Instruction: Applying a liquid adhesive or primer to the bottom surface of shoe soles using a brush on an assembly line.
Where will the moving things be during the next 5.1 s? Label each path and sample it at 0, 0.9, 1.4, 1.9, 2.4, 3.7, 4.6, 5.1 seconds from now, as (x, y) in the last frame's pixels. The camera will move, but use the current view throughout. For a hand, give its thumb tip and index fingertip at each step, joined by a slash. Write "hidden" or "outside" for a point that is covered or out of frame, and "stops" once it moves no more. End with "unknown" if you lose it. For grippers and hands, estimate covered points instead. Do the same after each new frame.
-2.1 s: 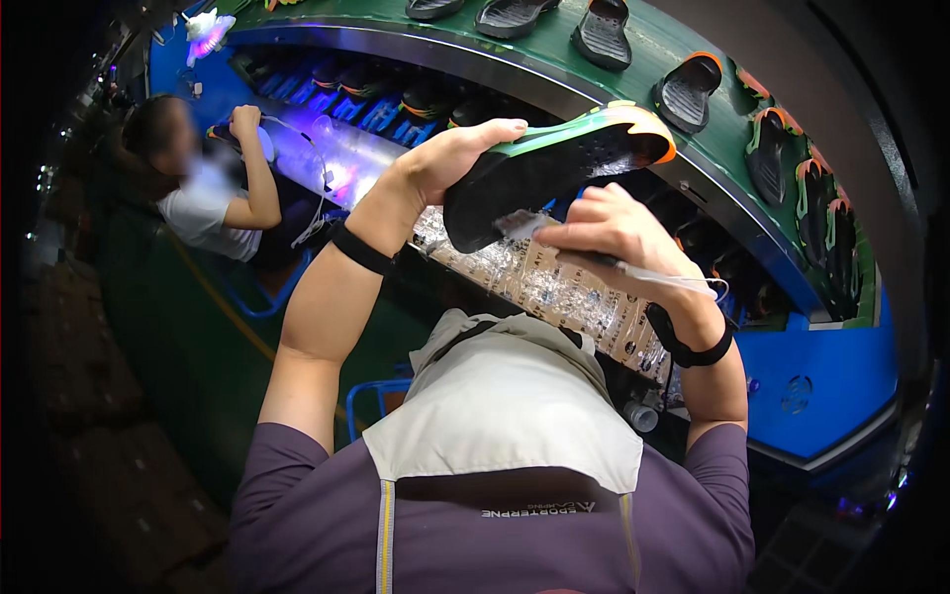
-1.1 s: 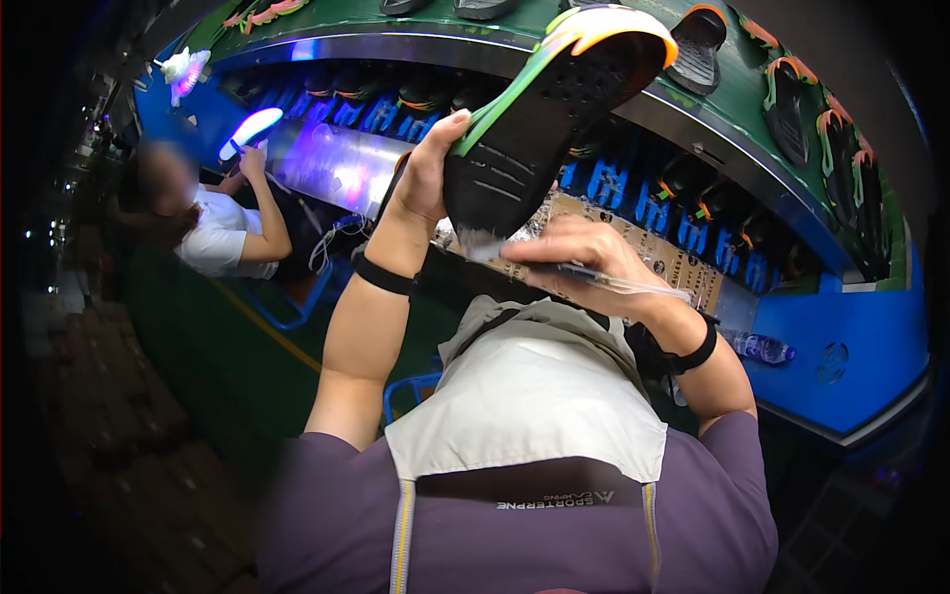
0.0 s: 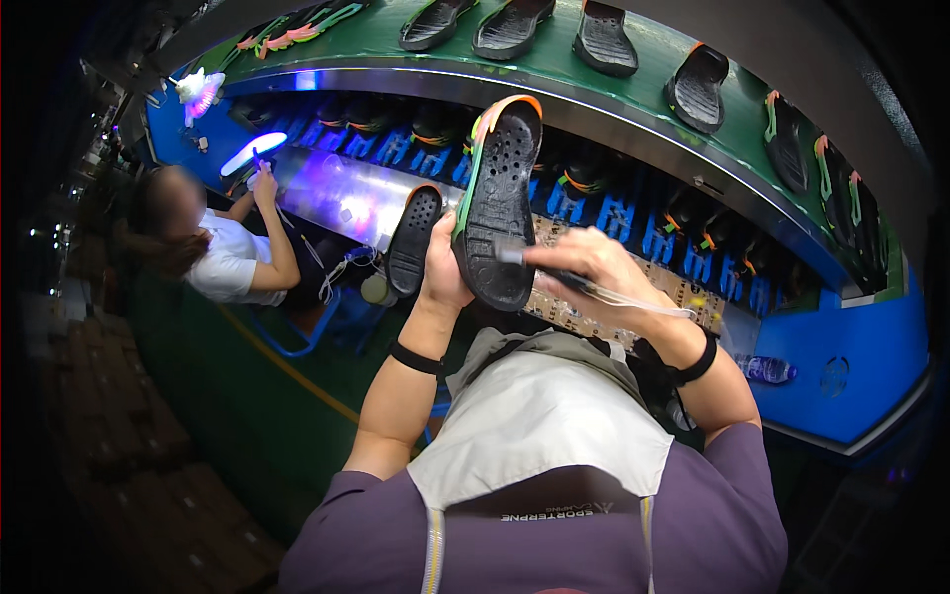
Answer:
glue brush with feed tube: (557, 272) (593, 242) (561, 242) (555, 218) (579, 227) (593, 217) (609, 228) (589, 212)
black sole with green-orange trim: (499, 203) (478, 192) (497, 213) (508, 258) (441, 223) hidden (357, 24) (357, 24)
black sole with green-orange trim: hidden hidden hidden hidden hidden hidden (311, 70) (465, 203)
left hand: (452, 209)/(510, 199) (488, 250)/(459, 184) (461, 230)/(497, 213) (458, 257)/(524, 254) (390, 228)/(456, 214) (335, 50)/(316, 48) (316, 68)/(286, 79) (456, 205)/(474, 183)
right hand: (546, 285)/(533, 258) (580, 243)/(573, 236) (551, 259)/(545, 232) (539, 223)/(533, 214) (577, 238)/(570, 217) (586, 222)/(589, 213) (605, 227)/(602, 219) (587, 213)/(578, 202)

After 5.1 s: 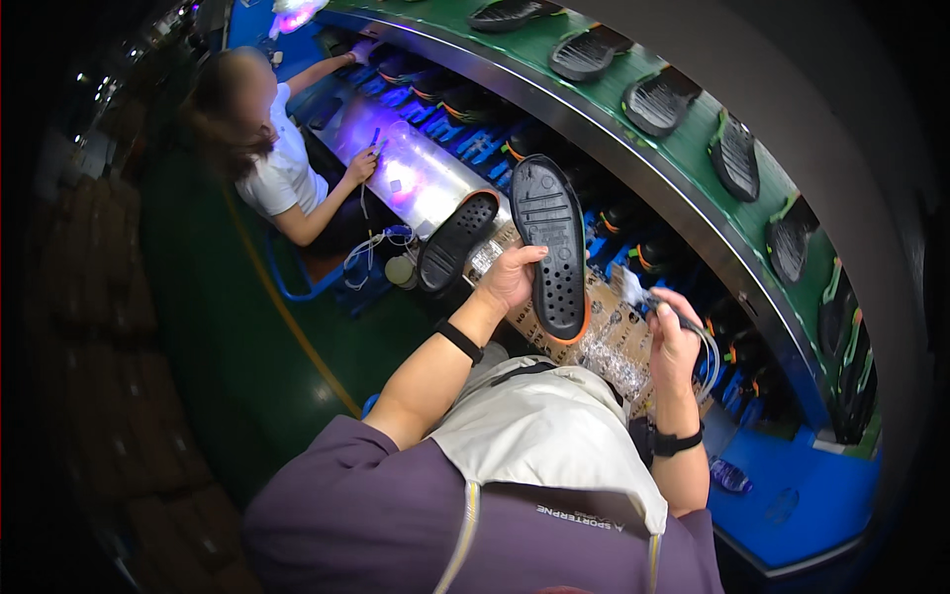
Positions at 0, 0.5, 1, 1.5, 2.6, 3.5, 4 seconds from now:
glue brush with feed tube: (661, 306) (634, 246) (613, 289) (623, 262) (571, 335) (601, 327) (613, 315)
black sole with green-orange trim: (551, 248) (583, 284) (581, 267) (587, 285) (530, 195) (588, 180) (651, 218)
left hand: (543, 248)/(565, 232) (537, 233)/(598, 238) (539, 221)/(597, 225) (541, 235)/(604, 240) (479, 161)/(571, 172) (538, 97)/(619, 128) (668, 151)/(674, 196)
right hand: (660, 307)/(654, 292) (622, 242)/(618, 230) (594, 289)/(598, 267) (605, 269)/(606, 241) (551, 339)/(543, 316) (591, 339)/(578, 309) (592, 315)/(580, 289)

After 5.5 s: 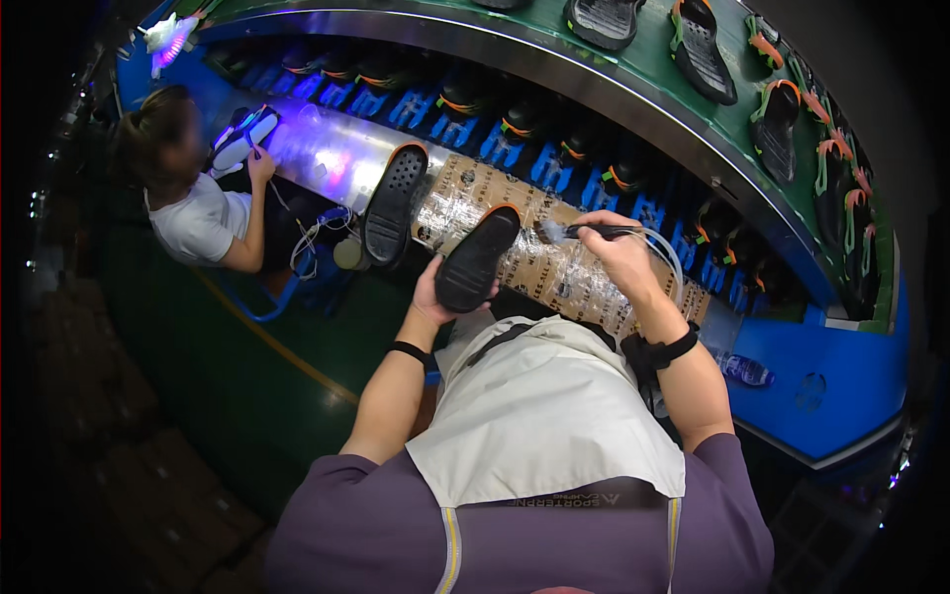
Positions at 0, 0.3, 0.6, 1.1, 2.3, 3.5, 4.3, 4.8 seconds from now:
glue brush with feed tube: (594, 232) (575, 170) (554, 187) (601, 127) (525, 222) (531, 277) (552, 257) (579, 228)
black sole with green-orange trim: (478, 258) (502, 214) (527, 198) (536, 192) (497, 157) (457, 107) (543, 162) (526, 163)
left hand: (439, 252)/(488, 262) (461, 225)/(522, 218) (478, 212)/(529, 201) (474, 200)/(558, 193) (445, 185)/(507, 155) (365, 134)/(511, 124) (491, 120)/(536, 133) (475, 120)/(515, 135)
right hand: (581, 233)/(577, 227) (552, 168)/(551, 164) (536, 188)/(541, 173) (581, 138)/(587, 110) (503, 231)/(493, 205) (519, 305)/(491, 277) (541, 282)/(513, 254) (564, 253)/(543, 224)

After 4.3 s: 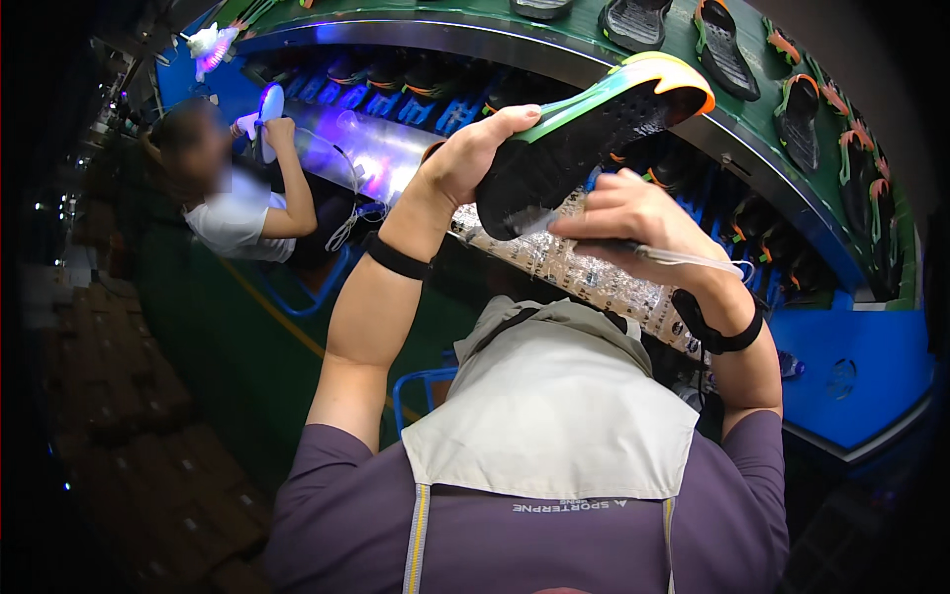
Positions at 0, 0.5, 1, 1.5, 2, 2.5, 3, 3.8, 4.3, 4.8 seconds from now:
glue brush with feed tube: (594, 238) (618, 211) (614, 193) (549, 227) (597, 234) (606, 244) (580, 230) (626, 199) (624, 189) (652, 187)
black sole with green-orange trim: (582, 148) (567, 151) (550, 155) (524, 169) (478, 200) (460, 217) (463, 212) (451, 209) stops
black sole with green-orange trim: hidden hidden hidden hidden hidden hidden hidden hidden (387, 23) (435, 88)
left hand: (532, 112)/(574, 125) (517, 114)/(555, 129) (500, 146)/(550, 146) (470, 172)/(525, 169) (444, 199)/(486, 196) (426, 238)/(459, 222) (448, 238)/(458, 241) outside outside (427, 79)/(442, 75)
right hand: (584, 263)/(558, 234) (606, 236)/(585, 207) (596, 201)/(589, 175) (542, 232)/(525, 204) (587, 247)/(580, 223) (597, 254)/(593, 233) (579, 243)/(573, 223) (620, 207)/(622, 191) (616, 196)/(617, 180) (652, 189)/(646, 177)

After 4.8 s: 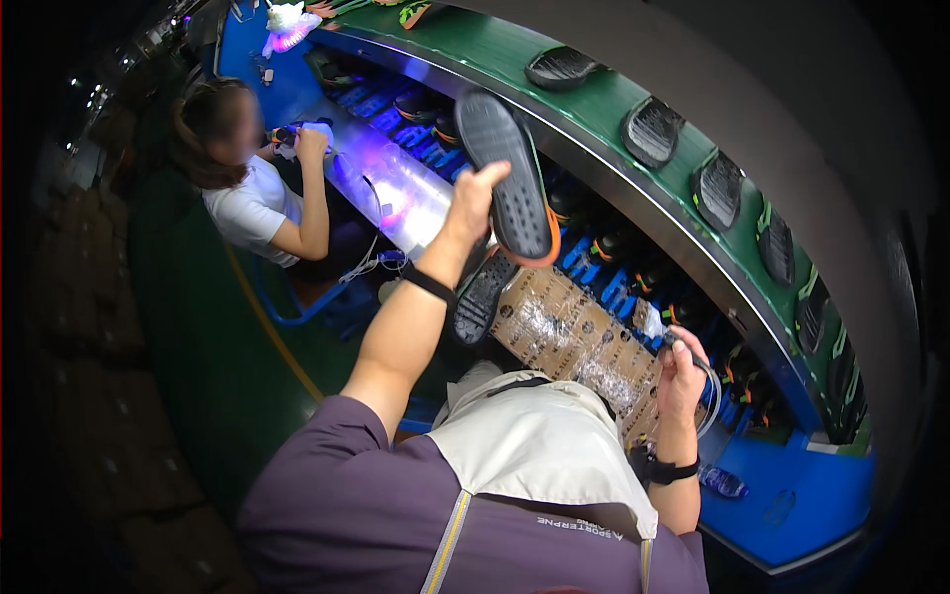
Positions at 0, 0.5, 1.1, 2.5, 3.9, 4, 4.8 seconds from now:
glue brush with feed tube: (675, 342) (632, 288) (613, 356) (599, 345) (608, 346) (607, 329) (649, 321)
black sole with green-orange trim: (506, 178) (565, 298) (560, 274) (529, 243) (631, 257) (635, 258) (517, 263)
left hand: (503, 168)/(516, 166) (510, 250)/(585, 258) (521, 228)/(583, 243) (483, 201)/(575, 210) (649, 190)/(661, 224) (666, 197)/(668, 233) (460, 216)/(519, 217)
right hand: (675, 345)/(672, 330) (619, 288)/(612, 274) (597, 362)/(593, 342) (568, 361)/(568, 333) (586, 356)/(572, 330) (587, 335)/(579, 307) (639, 321)/(637, 308)

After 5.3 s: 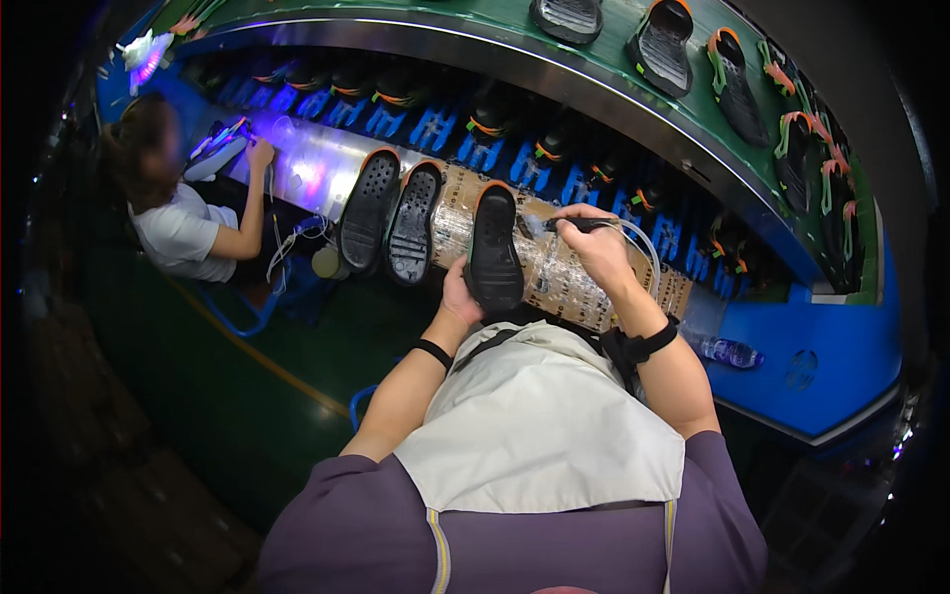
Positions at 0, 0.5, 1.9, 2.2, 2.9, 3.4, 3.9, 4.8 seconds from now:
glue brush with feed tube: (576, 224) (549, 188) (526, 209) (521, 221) (521, 265) (540, 234) (562, 258) (635, 154)
black sole with green-orange trim: (494, 248) (519, 199) (485, 155) (455, 137) (425, 90) (480, 92) (545, 139) (501, 149)
left hand: (467, 254)/(505, 249) (477, 218)/(525, 203) (432, 188)/(497, 171) (410, 168)/(470, 157) (358, 131)/(476, 104) (390, 101)/(510, 107) (495, 106)/(537, 120) (451, 130)/(495, 137)
right hand: (560, 225)/(555, 220) (528, 180)/(534, 169) (498, 229)/(487, 199) (496, 250)/(483, 221) (497, 281)/(468, 259) (526, 257)/(502, 226) (542, 280)/(515, 256) (604, 170)/(602, 144)

